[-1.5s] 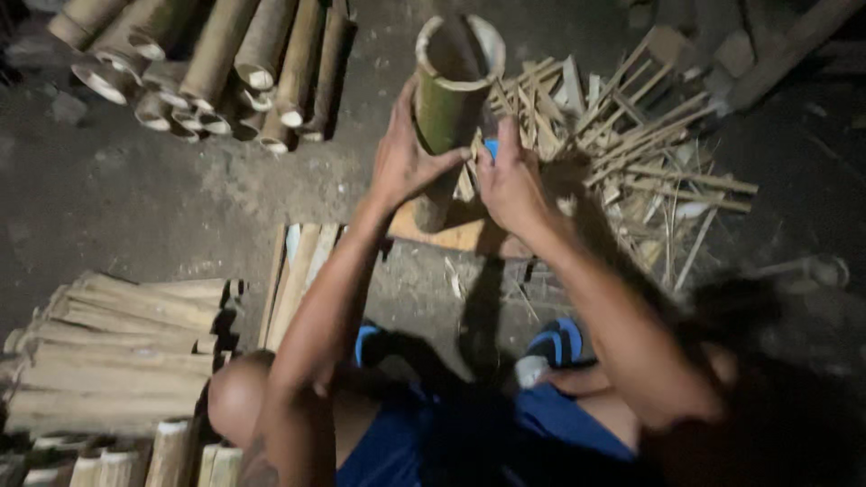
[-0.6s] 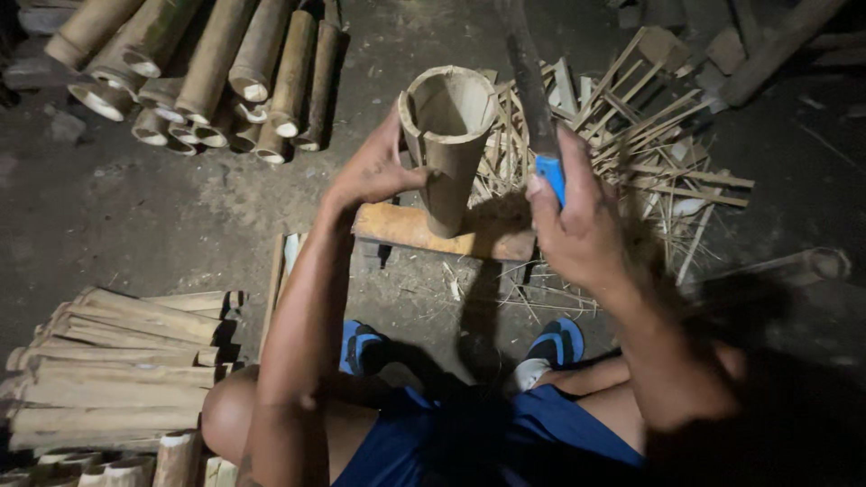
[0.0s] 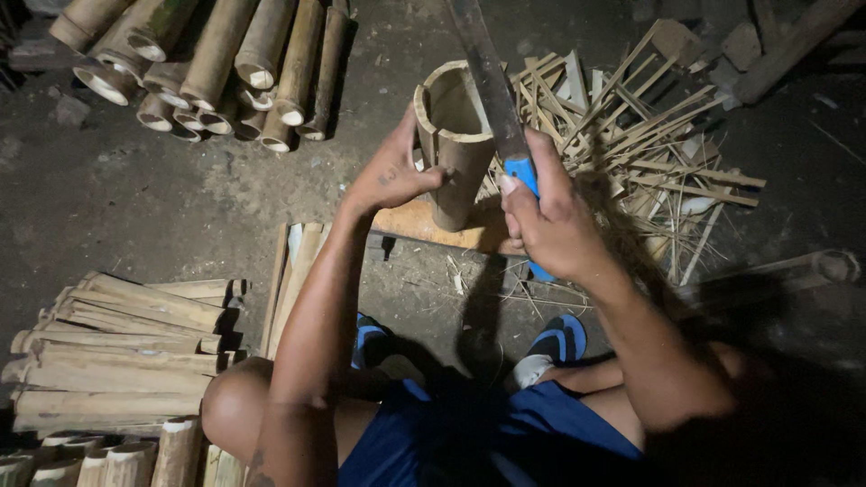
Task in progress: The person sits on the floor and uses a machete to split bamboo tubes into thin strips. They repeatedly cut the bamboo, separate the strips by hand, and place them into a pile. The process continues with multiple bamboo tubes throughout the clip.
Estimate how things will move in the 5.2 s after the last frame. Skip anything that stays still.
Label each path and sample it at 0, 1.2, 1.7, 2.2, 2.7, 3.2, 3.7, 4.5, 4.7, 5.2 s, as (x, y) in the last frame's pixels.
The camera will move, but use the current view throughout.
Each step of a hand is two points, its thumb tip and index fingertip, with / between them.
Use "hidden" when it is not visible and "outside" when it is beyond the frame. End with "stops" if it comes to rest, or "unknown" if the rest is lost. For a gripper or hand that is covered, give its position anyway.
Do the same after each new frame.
machete with blue handle: (503, 122) (487, 141) (544, 149) (510, 209) (477, 218) stops
greenish bamboo tube: (456, 142) (450, 128) (490, 118) (462, 117) (431, 163) (372, 144) (420, 155) (430, 164) (357, 141) (418, 119)
bunch of split bamboo slats: hidden hidden hidden hidden hidden (544, 220) (469, 241) (486, 186) (555, 222) (525, 160)
left hand: (443, 176)/(432, 90) (476, 167)/(412, 85) (496, 161)/(442, 89) (482, 151)/(421, 92) (480, 79)/(475, 51) (350, 30)/(330, 23) (440, 50)/(422, 40) (479, 104)/(458, 93) (314, 53)/(313, 45) (482, 112)/(451, 107)
right hand: (510, 188)/(511, 138) (476, 179)/(474, 170) (515, 182)/(515, 188) (496, 209)/(526, 177) (449, 139)/(495, 79) (586, 218)/(600, 215) (516, 206)/(532, 191) (474, 169)/(493, 155) (592, 190)/(621, 182) (500, 159)/(523, 143)

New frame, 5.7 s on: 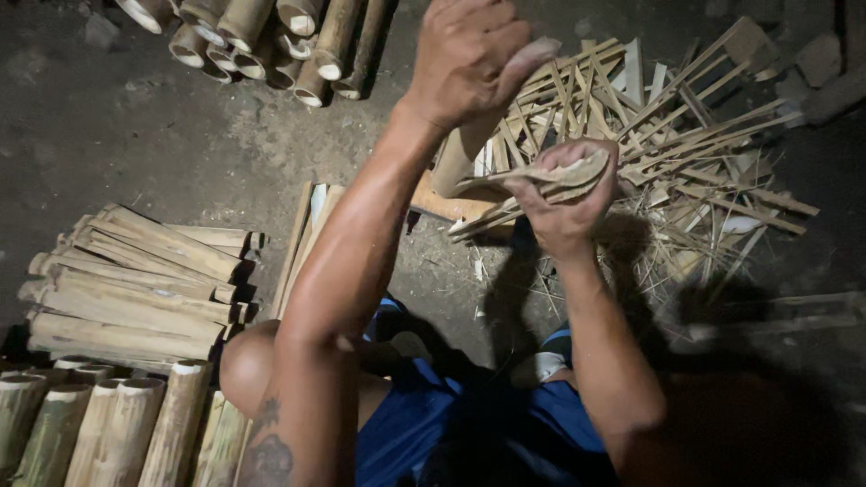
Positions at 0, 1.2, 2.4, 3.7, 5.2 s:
machete with blue handle: (521, 205) (521, 205) (521, 205) (521, 205) (581, 153)
greenish bamboo tube: (470, 135) (532, 118) hidden hidden hidden
bunch of split bamboo slats: (541, 187) (533, 190) (543, 149) hidden hidden
curved bamboo slat: hidden hidden hidden (343, 155) (539, 174)
orange wooden chopping block: (467, 207) (467, 207) (467, 207) (464, 217) (480, 225)
left hand: (514, 59)/(494, 50) (519, 81)/(534, 73) (506, 225)/(485, 149) (352, 195)/(319, 170) (547, 209)/(540, 135)
right hand: (519, 178)/(568, 161) (538, 150)/(573, 129) (568, 119)/(647, 107) (458, 239)/(466, 221) (573, 229)/(584, 184)

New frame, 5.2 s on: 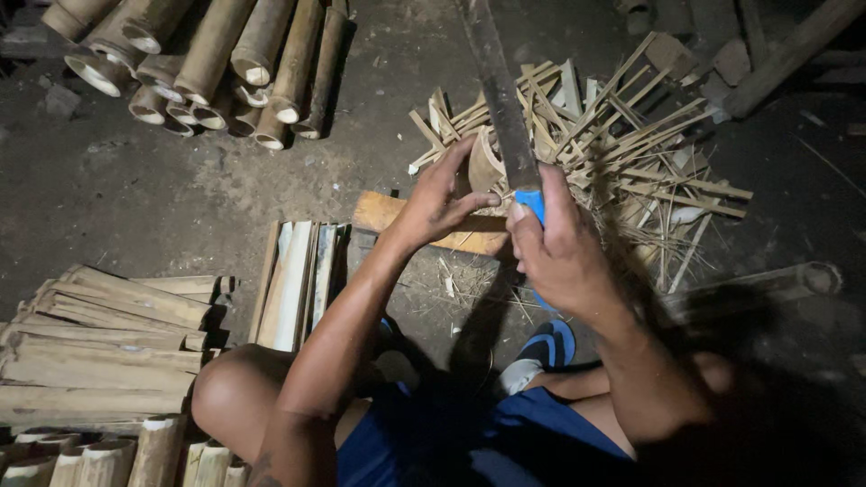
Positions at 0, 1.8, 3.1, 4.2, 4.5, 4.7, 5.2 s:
machete with blue handle: (511, 142) (490, 109) (456, 220) (447, 218) (461, 202) (492, 172) (463, 234)
curved bamboo slat: (484, 169) (469, 158) (421, 122) (394, 125) (389, 130) (388, 126) (409, 132)
right hand: (517, 215)/(521, 173) (514, 174)/(532, 154) (461, 243)/(471, 221) (468, 258)/(470, 248) (475, 235)/(481, 226) (472, 230)/(479, 221) (483, 266)/(488, 260)

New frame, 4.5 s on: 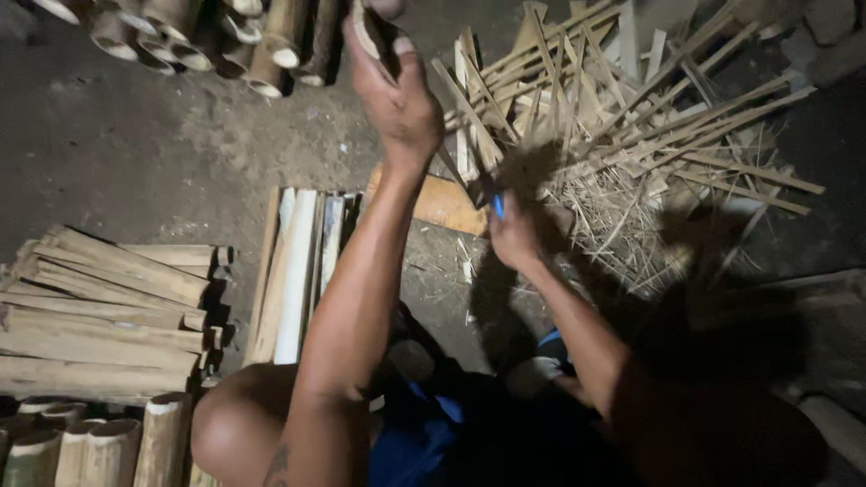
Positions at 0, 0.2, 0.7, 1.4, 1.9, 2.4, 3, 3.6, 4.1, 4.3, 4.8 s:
machete with blue handle: (484, 176) (523, 143) (483, 208) (489, 220) (465, 208) (467, 205) (499, 251) (454, 210) (495, 243) (457, 195) (473, 220)
curved bamboo slat: (413, 108) (413, 103) (438, 110) (419, 189) (412, 186) (414, 184) (406, 182) (428, 185) (415, 181) (412, 164) (391, 140)
left hand: (404, 40)/(386, 6) (405, 26)/outside (421, 23)/outside (386, 128)/(372, 110) (377, 138)/(366, 128) (360, 117)/(345, 100) (337, 99)/(323, 91) (398, 118)/(357, 116) (368, 108)/(335, 101) (381, 106)/(344, 88) (373, 107)/(311, 80)
right hand: (498, 216)/(505, 205) (496, 211)/(504, 201) (502, 246)/(507, 239) (513, 277)/(506, 276) (495, 274)/(495, 266) (494, 265)/(489, 255) (513, 274)/(517, 278) (473, 253)/(469, 257) (500, 267)/(509, 272) (492, 274)/(494, 272) (487, 264)/(492, 268)

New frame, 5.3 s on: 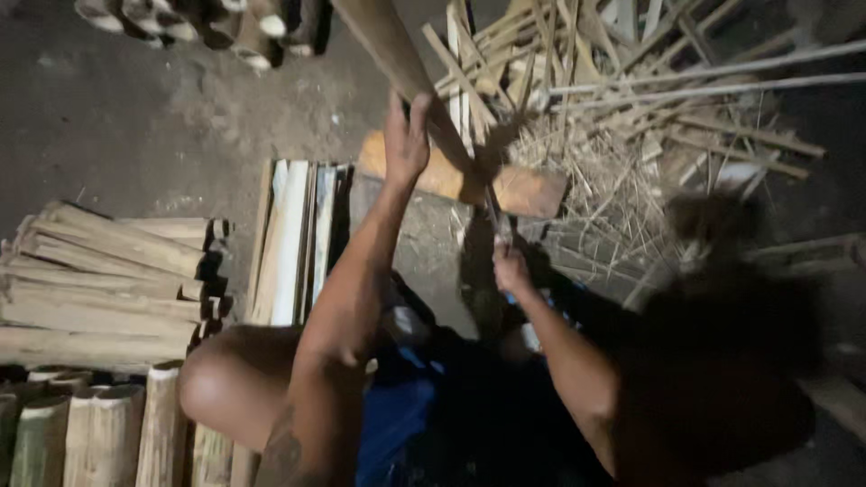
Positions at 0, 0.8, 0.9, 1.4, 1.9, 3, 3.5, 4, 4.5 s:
machete with blue handle: (490, 203) (499, 216) (502, 218) (459, 183) (454, 194) (452, 162) (469, 178) (323, 239) (291, 259)
curved bamboo slat: (413, 88) (424, 73) (414, 77) (369, 117) (344, 131) (365, 93) (324, 111) (165, 261) (100, 315)
left hand: (423, 112)/(417, 99) (445, 108)/(430, 103) (437, 101)/(428, 92) (319, 59)/(345, 68) (258, 68)/(288, 78) (384, 75)/(316, 74) (375, 119)/(341, 112) (257, 266)/(238, 282) (187, 304)/(157, 328)
right hand: (494, 239)/(497, 250) (503, 251)/(502, 255) (506, 245)/(505, 252) (478, 216)/(481, 218) (462, 226)/(466, 229) (472, 213)/(479, 210) (480, 228)/(485, 234) (367, 261)/(379, 276) (343, 279)/(359, 291)

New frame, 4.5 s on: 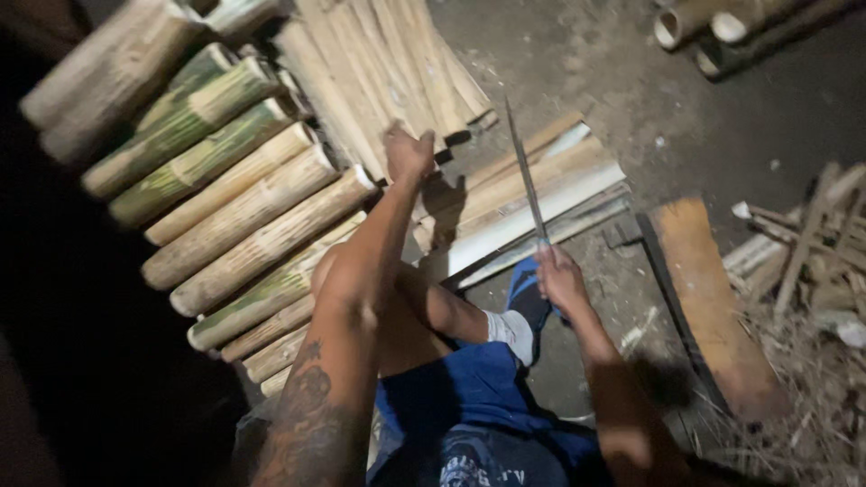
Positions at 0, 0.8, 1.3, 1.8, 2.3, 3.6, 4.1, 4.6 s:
machete with blue handle: (529, 192) (598, 212) (714, 278) outside outside outside outside outside
curved bamboo slat: hidden (504, 196) (681, 144) outside outside outside outside outside
left hand: (433, 136)/(397, 127) (516, 227)/(517, 209) (651, 193)/(636, 157) outside outside outside outside unknown
right hand: (544, 249)/(537, 267) (594, 273)/(584, 286) (669, 337)/(686, 325) outside outside outside outside outside

